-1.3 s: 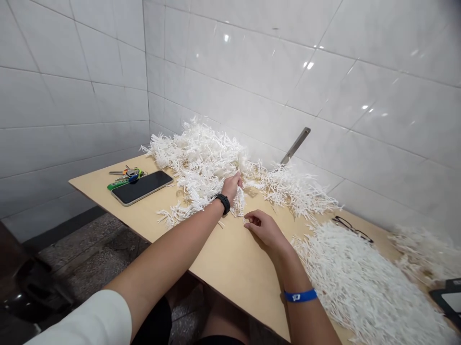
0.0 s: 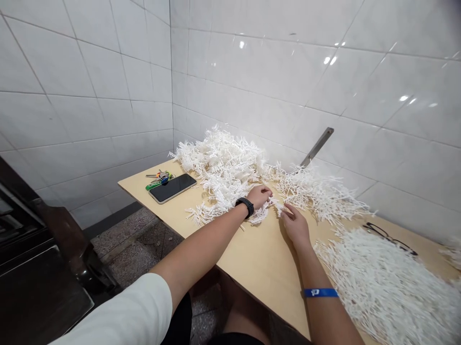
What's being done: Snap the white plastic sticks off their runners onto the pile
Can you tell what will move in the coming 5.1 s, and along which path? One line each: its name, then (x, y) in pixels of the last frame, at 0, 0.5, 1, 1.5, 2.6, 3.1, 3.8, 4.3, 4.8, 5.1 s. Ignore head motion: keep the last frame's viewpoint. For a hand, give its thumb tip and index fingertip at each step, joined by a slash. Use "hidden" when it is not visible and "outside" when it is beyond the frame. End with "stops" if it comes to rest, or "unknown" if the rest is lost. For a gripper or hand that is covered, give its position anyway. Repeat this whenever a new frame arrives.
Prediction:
bunch of white plastic sticks on runners: (262, 211) (267, 214) (266, 214) (265, 215) (265, 216) (267, 219) (269, 224) stops
left hand: (271, 193)/(272, 195) (268, 205)/(269, 203) (268, 204)/(266, 205) (269, 200)/(268, 202) (273, 202)/(275, 201) (279, 205)/(279, 207) (284, 210)/(284, 211) (288, 210)/(285, 211) stops
right hand: (282, 214)/(283, 204) (289, 212)/(287, 206) (289, 213)/(284, 209) (286, 213)/(282, 209) (295, 210)/(295, 210) (282, 207)/(279, 206) (286, 208)/(289, 214) (288, 205)/(291, 211) stops

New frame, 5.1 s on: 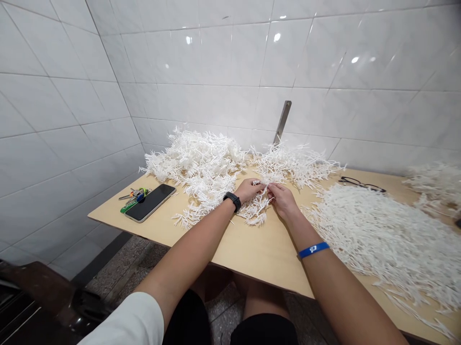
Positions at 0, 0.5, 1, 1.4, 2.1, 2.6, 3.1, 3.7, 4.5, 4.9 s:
left hand: (266, 187)/(264, 189) (266, 188)/(262, 192) (266, 188)/(262, 190) (266, 187)/(262, 189) (265, 189)/(266, 191) (265, 188)/(266, 192) (263, 184)/(263, 184) (264, 175)/(263, 182) (260, 178)/(260, 181) (262, 181)/(261, 181)
right hand: (267, 186)/(269, 188) (265, 188)/(268, 189) (266, 186)/(268, 191) (265, 187)/(267, 191) (265, 188)/(269, 194) (266, 188)/(271, 192) (268, 185)/(271, 190) (267, 185)/(270, 188) (275, 183)/(278, 182) (275, 184)/(278, 182)

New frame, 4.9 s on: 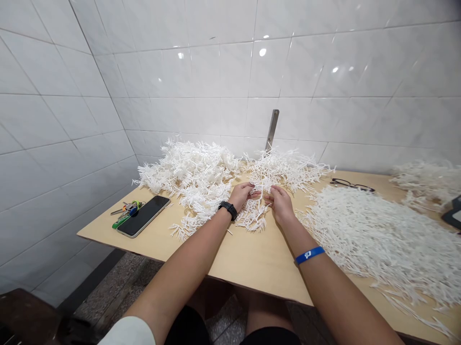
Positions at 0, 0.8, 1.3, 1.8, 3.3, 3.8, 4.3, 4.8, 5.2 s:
right hand: (269, 190)/(272, 188) (263, 189)/(265, 190) (265, 185)/(266, 196) (263, 184)/(266, 198) (270, 183)/(271, 196) (272, 182)/(273, 196) (276, 181)/(276, 195) (258, 190)/(257, 189) (258, 193)/(259, 190)

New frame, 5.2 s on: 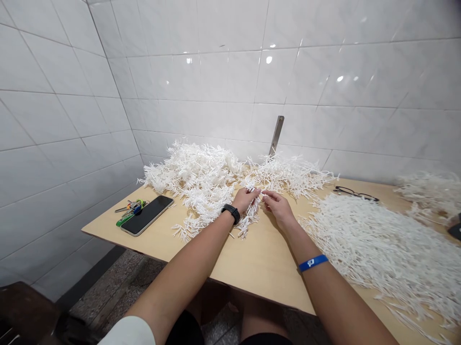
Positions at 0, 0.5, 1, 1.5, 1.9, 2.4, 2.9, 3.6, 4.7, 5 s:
left hand: (262, 189)/(257, 196) (266, 194)/(258, 201) (264, 192)/(262, 202) (267, 193)/(264, 205) (267, 190)/(271, 190) (265, 192)/(268, 196) (267, 195)/(269, 194) (256, 184)/(264, 197) (263, 189)/(270, 194) (263, 189)/(273, 195)
right hand: (262, 197)/(262, 194) (266, 192)/(267, 200) (262, 194)/(264, 201) (263, 197)/(260, 196) (261, 195)/(262, 200) (259, 196)/(264, 205) (261, 194)/(264, 205) (256, 197)/(258, 208) (265, 189)/(264, 201) (261, 192)/(265, 203)

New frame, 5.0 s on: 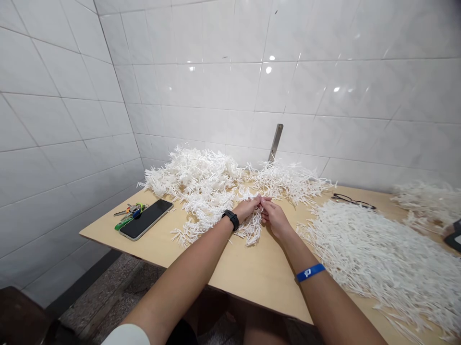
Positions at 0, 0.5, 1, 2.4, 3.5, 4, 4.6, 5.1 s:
left hand: (263, 195)/(272, 201) (247, 184)/(257, 194) (250, 186)/(260, 195) (254, 188)/(263, 196) (267, 209)/(260, 215) (265, 198)/(266, 201) (263, 195)/(257, 205) (263, 197)/(258, 205)
right hand: (261, 198)/(264, 209) (265, 200)/(270, 210) (319, 201)/(317, 200) (292, 198)/(288, 204) (263, 201)/(263, 204) (266, 203)/(266, 197) (263, 201)/(264, 208) (262, 201)/(269, 213)

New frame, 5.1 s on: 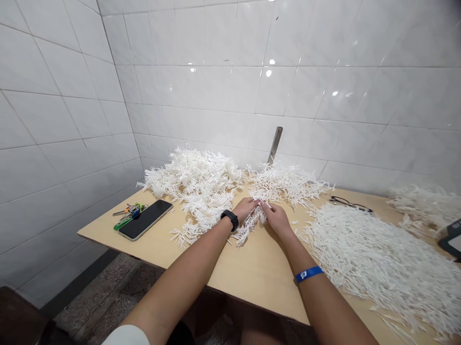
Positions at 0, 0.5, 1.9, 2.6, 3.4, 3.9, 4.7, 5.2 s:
left hand: (263, 199)/(257, 207) (263, 198)/(259, 207) (254, 196)/(253, 202) (257, 195)/(257, 200) (265, 206)/(256, 210) (266, 210)/(257, 211) (258, 197)/(251, 203) (264, 200)/(257, 209)
right hand: (261, 203)/(268, 215) (263, 202)/(263, 212) (256, 208)/(259, 216) (296, 202)/(292, 207) (261, 207)/(268, 218) (266, 209)/(271, 216) (315, 205)/(310, 201) (260, 202)/(258, 213)

